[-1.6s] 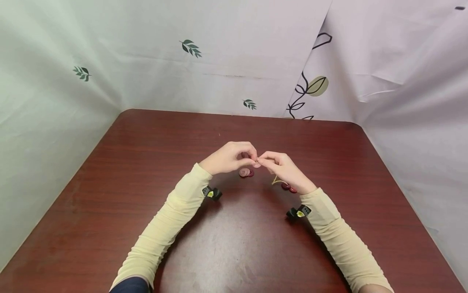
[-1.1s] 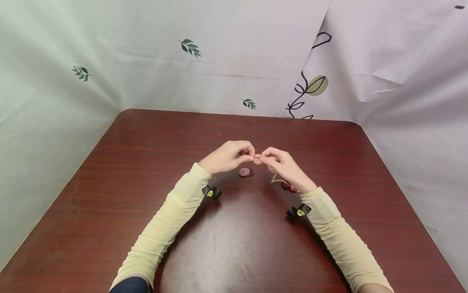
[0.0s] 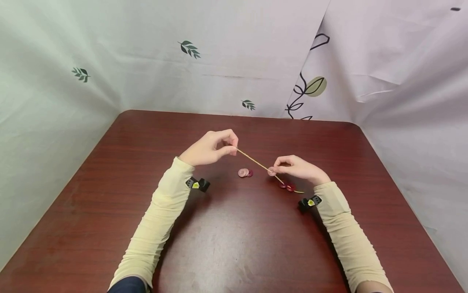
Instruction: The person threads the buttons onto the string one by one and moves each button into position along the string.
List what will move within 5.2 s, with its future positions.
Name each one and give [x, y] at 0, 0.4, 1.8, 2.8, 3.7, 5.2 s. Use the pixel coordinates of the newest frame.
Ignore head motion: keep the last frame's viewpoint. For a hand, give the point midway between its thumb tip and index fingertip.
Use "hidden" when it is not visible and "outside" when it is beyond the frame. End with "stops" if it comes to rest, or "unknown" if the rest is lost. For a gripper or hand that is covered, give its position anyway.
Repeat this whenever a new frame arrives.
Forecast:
yellow string: [266, 168] [266, 172] [265, 177] [270, 177] stops
pale pink button: [271, 172] [278, 179] stops
pale pink button: [243, 173] [243, 173] [243, 173] [243, 172] [249, 160] [252, 158]
left hand: [232, 151] [231, 151] [242, 157] [239, 174] [246, 161] [248, 161]
right hand: [270, 173] [279, 182] [248, 159] [254, 163] [256, 164] [252, 163]

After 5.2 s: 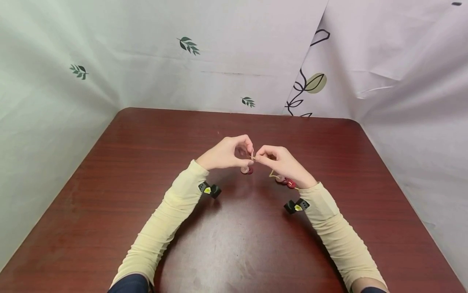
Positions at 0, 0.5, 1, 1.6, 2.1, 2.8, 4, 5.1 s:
pale pink button: [252, 155] [256, 158] [256, 158] [260, 160] [261, 166] [270, 172] [272, 179] [272, 179]
left hand: [249, 159] [251, 160] [249, 158] [246, 154] [244, 151] [243, 150] [247, 155] [246, 169]
right hand: [252, 160] [254, 158] [255, 155] [258, 160] [260, 167] [270, 174] [253, 156] [256, 163]

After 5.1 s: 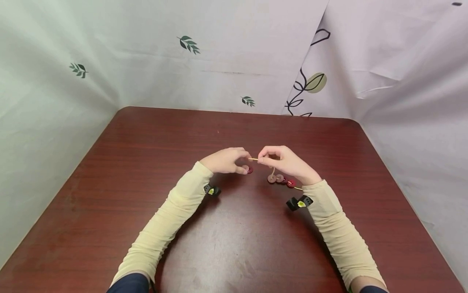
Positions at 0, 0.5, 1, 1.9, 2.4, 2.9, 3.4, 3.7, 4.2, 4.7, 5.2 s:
yellow string: [273, 172] [274, 173] [274, 173] [274, 172] [273, 172] [272, 173] [267, 178] [256, 179] [255, 181] [264, 174] [261, 168]
pale pink button: [246, 168] [242, 167] [242, 163] [248, 156] [249, 158] [253, 160] [256, 157] [257, 159] [257, 160] [260, 163] [265, 172]
left hand: [246, 168] [242, 172] [242, 168] [246, 158] [247, 159] [251, 162] [252, 161] [253, 161] [252, 160] [245, 148] [242, 147]
right hand: [256, 163] [257, 165] [256, 166] [258, 163] [257, 163] [254, 164] [256, 162] [256, 161] [255, 159] [258, 164] [263, 173]

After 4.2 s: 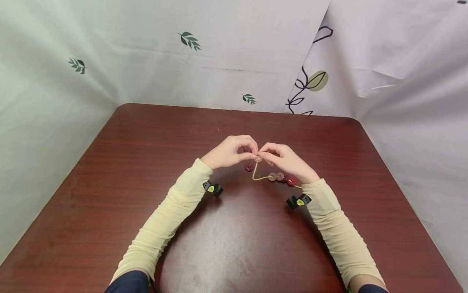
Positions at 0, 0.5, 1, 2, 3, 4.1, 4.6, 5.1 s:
yellow string: [256, 179] [266, 173] [262, 167] [261, 172] [270, 171] stops
pale pink button: [258, 158] [261, 161] [266, 170] [266, 178] stops
dark red button: [249, 168] [249, 168] [249, 168] [249, 168] hidden [245, 168] [249, 160] [251, 155]
left hand: [254, 158] [246, 146] [243, 145] [248, 152] [253, 166] [244, 172] [247, 163] [248, 156]
right hand: [256, 157] [259, 163] [264, 172] [252, 156] [258, 158] [259, 159] stops

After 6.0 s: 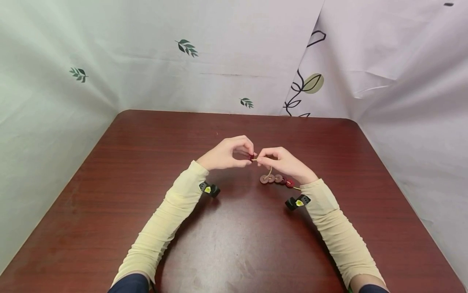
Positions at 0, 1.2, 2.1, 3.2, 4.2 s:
left hand: [249, 160] [250, 158] [253, 158] [253, 156] [247, 150]

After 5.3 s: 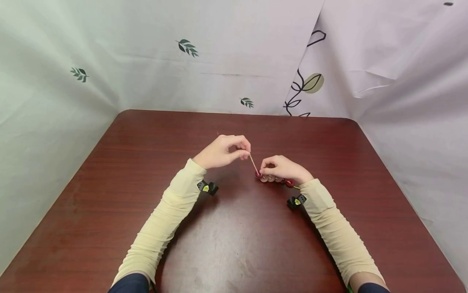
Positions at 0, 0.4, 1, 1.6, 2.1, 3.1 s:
yellow string: [257, 171] [257, 174] [256, 174] [254, 173] [241, 173] [236, 168]
pale pink button: [278, 179] [278, 179] [278, 179] [277, 179] [263, 178] [258, 172]
pale pink button: [271, 179] [271, 179] [271, 179] [270, 178] [255, 177] [250, 172]
pale pink button: [264, 179] [264, 179] [264, 179] [263, 178] [249, 176] [244, 171]
dark red button: [260, 175] [259, 179] [259, 179] [257, 178] [244, 176] [240, 170]
dark red button: [283, 181] [283, 181] [283, 181] [282, 181] [268, 180] [262, 174]
bright red button: [290, 183] [290, 183] [290, 183] [289, 184] [277, 177] [270, 173]
left hand: [246, 155] [244, 157] [232, 156] [222, 156] [203, 152] [189, 160]
right hand: [258, 176] [262, 175] [298, 187] [300, 185] [287, 176] [278, 175]

